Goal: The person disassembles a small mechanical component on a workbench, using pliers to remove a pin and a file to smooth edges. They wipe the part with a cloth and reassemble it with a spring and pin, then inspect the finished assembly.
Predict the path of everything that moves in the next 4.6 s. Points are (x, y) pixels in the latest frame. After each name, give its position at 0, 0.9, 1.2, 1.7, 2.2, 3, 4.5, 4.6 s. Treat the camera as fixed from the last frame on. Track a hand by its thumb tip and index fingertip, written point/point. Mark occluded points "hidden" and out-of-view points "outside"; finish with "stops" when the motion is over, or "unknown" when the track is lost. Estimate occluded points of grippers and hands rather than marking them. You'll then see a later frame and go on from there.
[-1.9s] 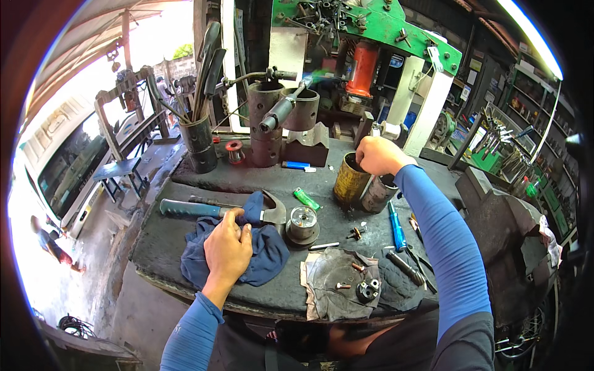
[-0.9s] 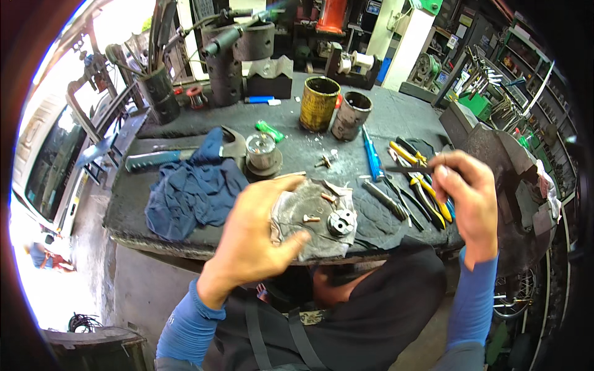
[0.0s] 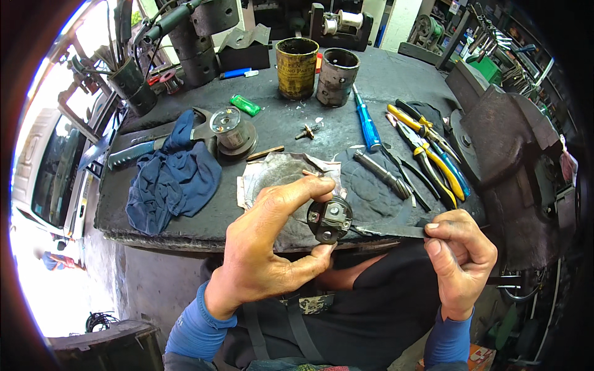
round black component with metal terminals: (329, 219) (317, 223) (320, 224) stops
left hand: (318, 241)/(323, 180) (318, 252)/(299, 173) (320, 253)/(301, 175) (324, 253)/(305, 177) (325, 258)/(295, 173) (328, 256)/(297, 179) (329, 253)/(302, 186) (330, 252)/(302, 186)
right hand: (425, 245)/(430, 228) (415, 247)/(423, 234) (411, 253)/(420, 236) (411, 249)/(421, 234) (415, 248)/(424, 234) (415, 254)/(424, 242) stops

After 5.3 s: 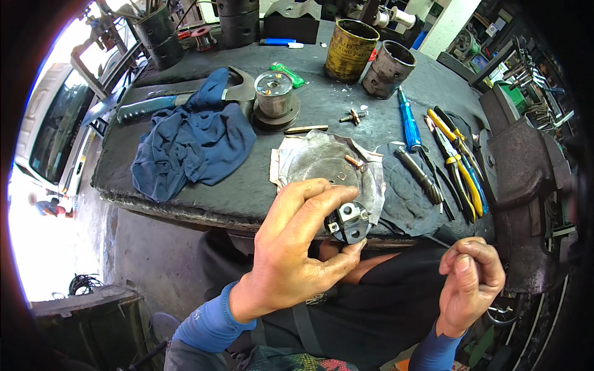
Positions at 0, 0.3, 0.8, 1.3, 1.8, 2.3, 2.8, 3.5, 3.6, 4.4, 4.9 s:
round black component with metal terminals: (348, 223) (337, 231) (338, 237) (336, 223) stops
thin flat metal file: (436, 241) (400, 239) (393, 245) (374, 256) (365, 254) (364, 252) (371, 253) stops
left hand: (351, 241)/(350, 192) (339, 250)/(334, 206) (340, 252)/(333, 211) (343, 237)/(329, 200) (327, 246)/(332, 201) stops
right hand: (457, 261)/(459, 246) (422, 257)/(424, 244) (417, 261)/(417, 249) (393, 273)/(397, 263) (385, 271)/(389, 260) (377, 270)/(381, 258) (385, 276)/(390, 265) (388, 269)/(394, 259) (389, 269)/(394, 260) (387, 273)/(387, 265) (389, 269)/(393, 260)

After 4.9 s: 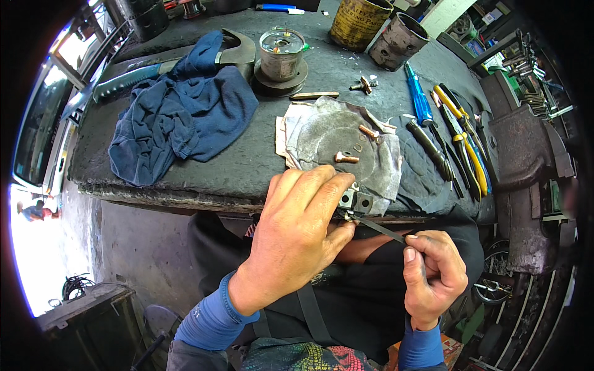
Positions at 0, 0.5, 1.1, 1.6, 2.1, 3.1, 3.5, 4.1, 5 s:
round black component with metal terminals: (355, 202) (355, 202) (357, 200) (355, 199) (353, 199) (354, 198) (354, 199) (353, 199) (319, 180)
left hand: (342, 225)/(351, 180) (343, 225)/(353, 179) (344, 225)/(353, 179) (344, 226)/(352, 177) (344, 225)/(352, 177) (343, 223)/(349, 176) (343, 223)/(350, 178) (345, 223)/(348, 177) (328, 200)/(319, 152)
right hand: (406, 249)/(411, 239) (407, 239)/(410, 231) (408, 248)/(415, 237) (403, 244)/(409, 234) (401, 252)/(407, 243) (398, 256)/(399, 243) (404, 255)/(406, 246) (412, 248)/(415, 239) (442, 41)/(439, 28)

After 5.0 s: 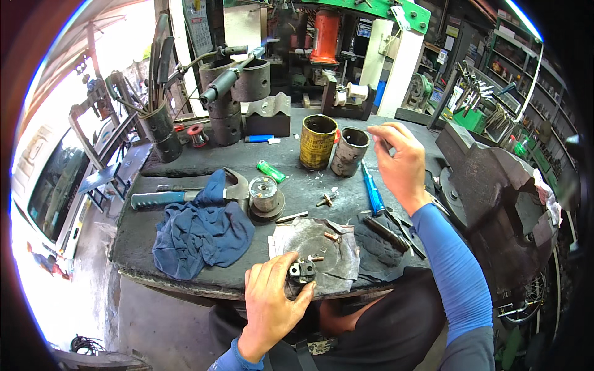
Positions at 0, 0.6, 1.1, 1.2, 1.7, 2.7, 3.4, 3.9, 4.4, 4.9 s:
round black component with metal terminals: (301, 274) (301, 273) (298, 231) (301, 228) (305, 239) stops
thin flat metal file: hidden hidden (421, 178) (407, 195) (396, 210) stops
dark blue cloth rag: (195, 241) (195, 241) (195, 241) (195, 241) (195, 241) (195, 241) (190, 231) (264, 319) (376, 314) (394, 295)
left hand: (311, 286)/(297, 256) (308, 287)/(290, 254) (303, 251)/(287, 204) (304, 247)/(291, 200) (243, 233)/(224, 203) (194, 202)/(189, 199) (199, 232)/(191, 226) (316, 345)/(291, 323) (307, 256)/(289, 213) (298, 253)/(295, 211)
right hand: (376, 140)/(371, 131) (368, 120)/(363, 119) (421, 161)/(416, 156) (419, 183)/(414, 178) (412, 222)/(411, 214) (340, 334)/(337, 326) (330, 310)/(325, 304) (310, 335)/(279, 302) (392, 305)/(391, 287) (433, 278)/(425, 270)

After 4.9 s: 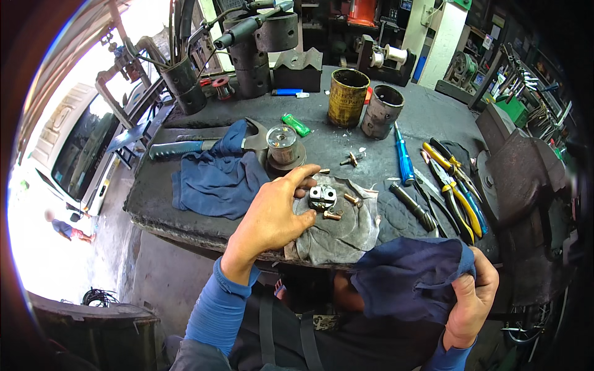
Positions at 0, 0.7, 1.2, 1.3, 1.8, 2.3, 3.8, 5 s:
round black component with metal terminals: (322, 198) (327, 188) (325, 183) (335, 188) (383, 248) (381, 250) (382, 245) (315, 237)
dark blue cloth rag: (408, 278) (414, 290) (409, 293) (415, 293) (401, 270) (395, 266) (397, 262) (349, 320)
left hand: (314, 212)/(316, 167) (310, 205)/(311, 152) (318, 200)/(324, 156) (331, 212)/(336, 163) (372, 266)/(389, 228) (371, 265)/(390, 228) (373, 259)/(389, 220) (311, 256)/(313, 205)
right hand: (455, 268)/(448, 257) (447, 273)/(460, 254) (448, 279)/(446, 261) (451, 276)/(447, 261) (397, 263)/(405, 253) (394, 256)/(401, 246) (398, 241)/(405, 235) (361, 309)/(364, 295)

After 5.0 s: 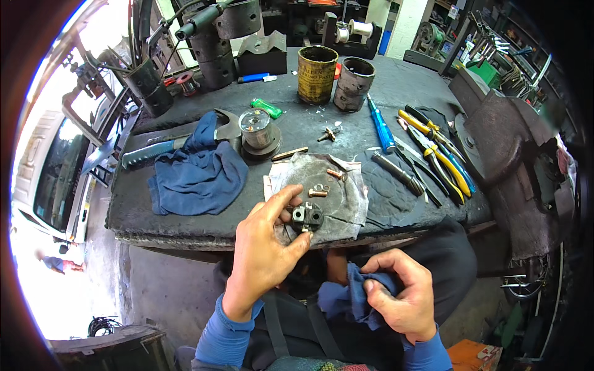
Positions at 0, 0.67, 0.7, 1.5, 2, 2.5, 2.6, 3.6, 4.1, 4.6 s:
thin flat metal file: (409, 150) (409, 150) (409, 150) (532, 156) hidden hidden hidden (527, 216) (379, 193) (336, 190)
dark blue cloth rag: (357, 297) (211, 262) (196, 253) (229, 177) (222, 182) stops
left hand: (306, 238)/(299, 185) (167, 238)/(155, 215) (149, 229)/(139, 208) (187, 177)/(180, 163) (193, 174)/(185, 159) (184, 172)/(179, 159) (185, 171)/(180, 158) (206, 195)/(194, 172) (319, 232)/(295, 177) (325, 233)/(300, 192)
right hand: (367, 284)/(368, 269) (366, 257)/(361, 235) (396, 238)/(392, 219) (411, 149)/(414, 149) unknown

